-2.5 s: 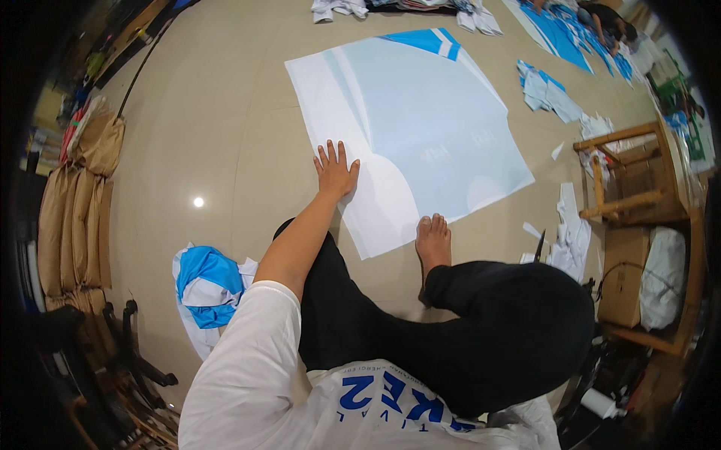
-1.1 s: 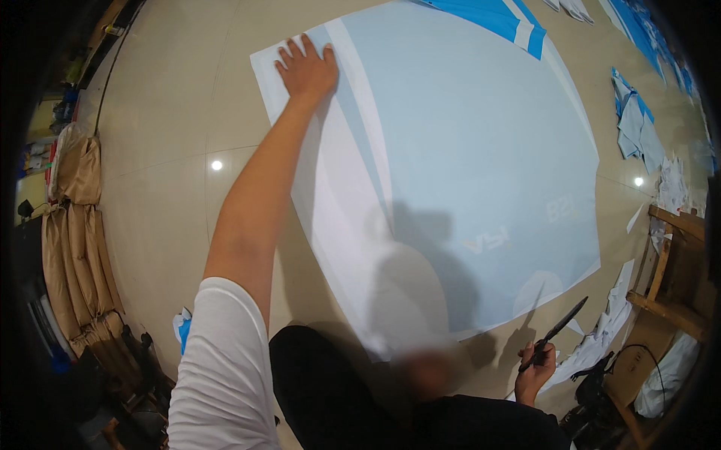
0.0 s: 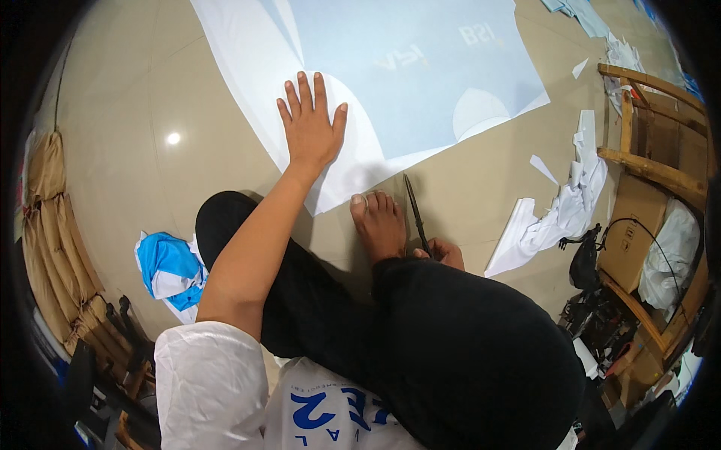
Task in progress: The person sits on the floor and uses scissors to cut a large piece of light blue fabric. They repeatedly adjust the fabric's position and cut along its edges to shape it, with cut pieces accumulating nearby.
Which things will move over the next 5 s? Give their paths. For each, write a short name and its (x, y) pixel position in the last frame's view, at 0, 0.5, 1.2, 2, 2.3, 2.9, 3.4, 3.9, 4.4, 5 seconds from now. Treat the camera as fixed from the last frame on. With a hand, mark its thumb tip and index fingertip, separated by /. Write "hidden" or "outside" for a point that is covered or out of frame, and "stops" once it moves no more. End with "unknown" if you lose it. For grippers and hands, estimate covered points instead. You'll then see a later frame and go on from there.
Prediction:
black scissors: (419, 222) (409, 217) (404, 207) (403, 204) (406, 196) (404, 192) (405, 192) (403, 182) (401, 179) (400, 166)
large light blue and white printed fabric: (377, 62) (383, 77) (380, 90) (382, 100) (382, 101) (383, 102) (382, 104) (382, 105) hidden hidden
left hand: (349, 105)/(323, 73) (340, 116)/(316, 86) (340, 115)/(317, 84) (341, 114)/(318, 83) (338, 115)/(311, 85) stops
right hand: (415, 252)/(423, 258) (403, 245)/(414, 253) (399, 233)/(404, 242) (399, 229)/(405, 238) (398, 224)/(404, 234) (397, 218)/(404, 229) (399, 219)/(406, 229) (399, 208)/(405, 219) (400, 204)/(409, 217) (399, 194)/(409, 206)

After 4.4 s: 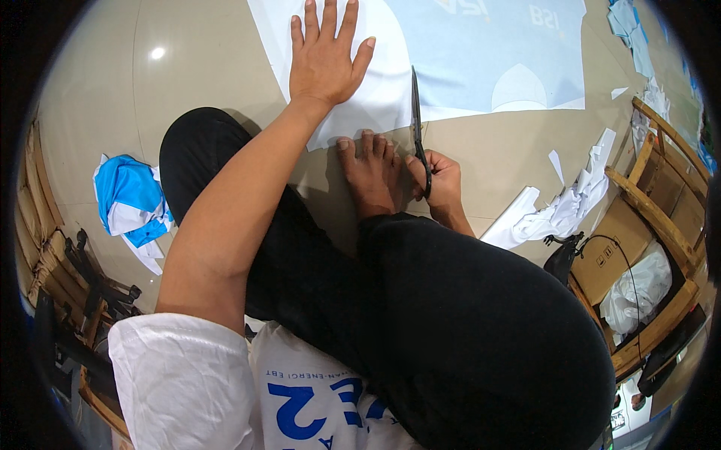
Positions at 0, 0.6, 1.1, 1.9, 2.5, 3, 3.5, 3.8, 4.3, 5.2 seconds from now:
black scissors: (417, 129) (420, 115) (422, 103) (423, 88) (421, 84) (422, 81) (423, 71) (425, 64) (424, 55) (424, 39)
right hand: (408, 156)/(415, 173) (411, 146)/(419, 161) (416, 133)/(425, 150) (418, 117)/(429, 132) (417, 115)/(427, 129) (419, 112)/(432, 128) (422, 100)/(436, 115) (424, 94)/(440, 108) (427, 85)/(442, 97) (431, 66)/(445, 77)

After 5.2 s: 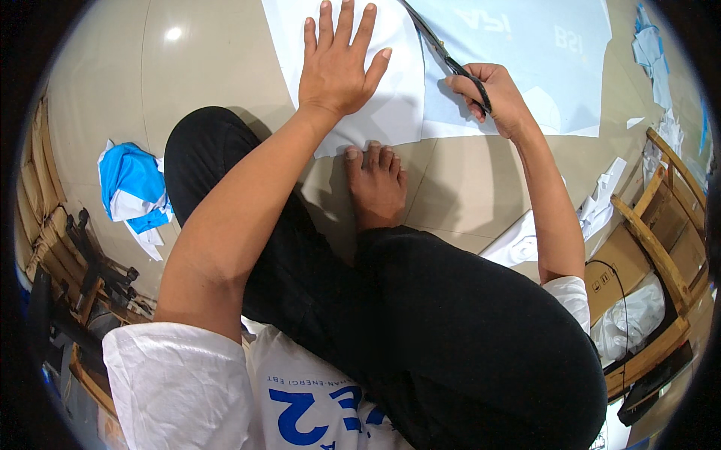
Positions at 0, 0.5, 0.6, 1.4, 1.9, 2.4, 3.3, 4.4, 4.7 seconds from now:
black scissors: (442, 52) (444, 49) (445, 48) (444, 36) (445, 32) (447, 26) (447, 17) (411, 82) (409, 89)
large light blue and white printed fabric: hidden hidden hidden (435, 52) (436, 51) hidden hidden outside outside
right hand: (446, 80)/(459, 92) (453, 81)/(471, 92) (454, 79)/(471, 89) (460, 67)/(477, 76) (457, 59)/(474, 68) (460, 53)/(477, 59) (466, 41)/(486, 45) (413, 110)/(418, 128) (404, 114)/(411, 133)

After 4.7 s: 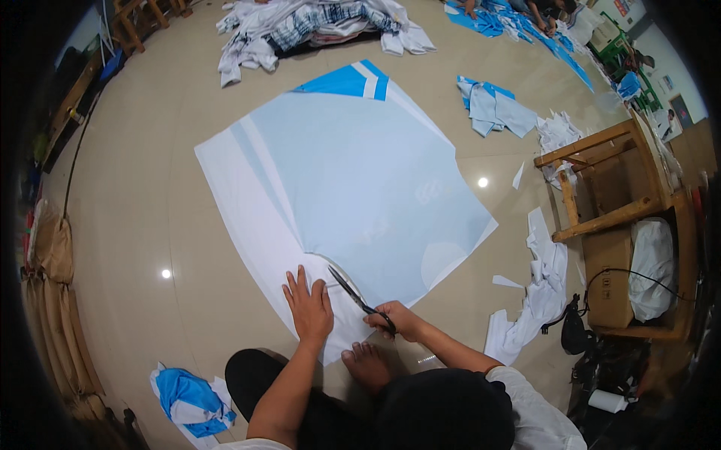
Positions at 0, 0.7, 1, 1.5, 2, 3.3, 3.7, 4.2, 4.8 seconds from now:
black scissors: (359, 301) (373, 293) (366, 293) (339, 285) (333, 278) (326, 273) (323, 270) (320, 267) (316, 262)
large light blue and white printed fabric: (349, 191) (344, 195) (338, 205) (327, 206) (327, 214) (329, 224) stops
left hand: (325, 290)/(322, 284) (340, 295)/(342, 276) (336, 289)/(330, 288) (308, 274)/(309, 274) (316, 283)/(307, 283) (315, 284)/(304, 289) stops
right hand: (364, 318)/(375, 326) (376, 315)/(382, 325) (369, 315)/(378, 324) (346, 306)/(360, 312) (337, 298)/(352, 304) (331, 294)/(345, 301) (327, 290)/(338, 298) (321, 286)/(335, 295) (319, 280)/(331, 289)

